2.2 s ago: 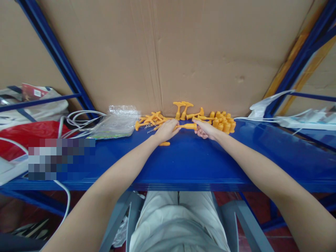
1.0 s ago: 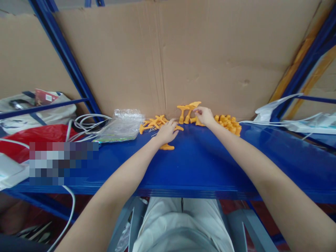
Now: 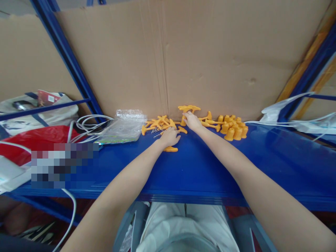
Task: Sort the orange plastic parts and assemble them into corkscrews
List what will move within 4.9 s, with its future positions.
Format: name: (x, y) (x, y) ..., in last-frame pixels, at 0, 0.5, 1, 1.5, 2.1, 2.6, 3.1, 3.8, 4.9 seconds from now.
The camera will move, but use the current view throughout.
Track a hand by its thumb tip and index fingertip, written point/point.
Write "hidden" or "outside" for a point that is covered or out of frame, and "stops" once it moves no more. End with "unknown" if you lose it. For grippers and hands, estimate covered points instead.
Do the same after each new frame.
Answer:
orange T-handle corkscrew: (181, 131) (181, 131) (181, 131) (181, 132) (182, 127) (183, 127) (181, 133) (187, 137) (187, 135)
orange plastic cap: hidden hidden hidden hidden hidden (226, 121) (222, 122) (208, 135) (203, 134)
left hand: (179, 136)/(179, 135) (179, 135)/(179, 135) (178, 136)/(179, 135) (178, 135)/(180, 135) (178, 131)/(182, 129) (179, 129)/(180, 127) (182, 126)/(181, 125) (182, 137)/(183, 135) (182, 138)/(182, 133)
right hand: (185, 119)/(181, 114) (181, 119)/(179, 114) (184, 124)/(179, 116) (203, 127)/(202, 125) (225, 125)/(226, 124) (224, 124)/(225, 124) (218, 127)/(219, 125) (205, 139)/(208, 137) (202, 137)/(197, 135)

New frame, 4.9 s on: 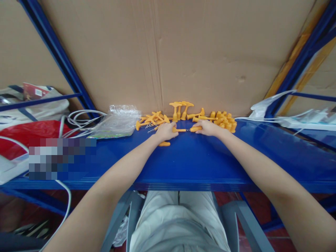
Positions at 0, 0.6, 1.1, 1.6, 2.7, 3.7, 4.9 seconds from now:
orange T-handle corkscrew: (180, 130) (179, 129) (179, 127) (178, 126) (178, 125) (179, 125) (186, 124)
orange plastic cap: (196, 129) (198, 128) (193, 126) (190, 125) (188, 124) (189, 125) (196, 124)
left hand: (176, 133)/(175, 128) (174, 132)/(174, 127) (176, 129)/(177, 126) (174, 128)/(175, 126) (176, 127)/(174, 124) (177, 127)/(175, 124) (178, 125)/(177, 120)
right hand: (195, 132)/(190, 130) (198, 130)/(193, 128) (190, 128)/(185, 124) (191, 128)/(187, 121) (189, 120)/(191, 122) (189, 117)/(190, 128) (191, 125)/(191, 126)

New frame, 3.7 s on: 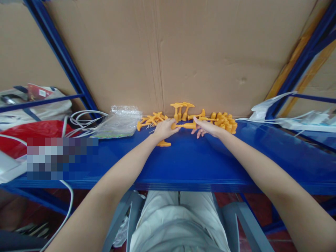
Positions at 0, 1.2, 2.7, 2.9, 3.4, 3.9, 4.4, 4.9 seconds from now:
orange T-handle corkscrew: (180, 126) (187, 125) (180, 110) stops
orange plastic cap: (190, 126) (197, 125) (181, 119) stops
orange T-handle corkscrew: (164, 143) (164, 143) (164, 143) (164, 143) (164, 143) (164, 143) (169, 139) (173, 134)
orange plastic cap: hidden hidden hidden hidden hidden (226, 120) (220, 126) (200, 129)
left hand: (178, 128)/(176, 125) (179, 126)/(178, 121) (170, 132)/(169, 132) (170, 132)/(169, 132) (170, 132)/(169, 133) (170, 132)/(169, 133) (177, 132)/(180, 130) (170, 137)/(167, 135)
right hand: (190, 118)/(191, 129) (192, 126)/(192, 127) (179, 113)/(182, 112) (179, 114)/(183, 113) (195, 117)/(198, 116) (222, 117)/(222, 119) (215, 129)/(218, 130) (197, 133)/(199, 132)

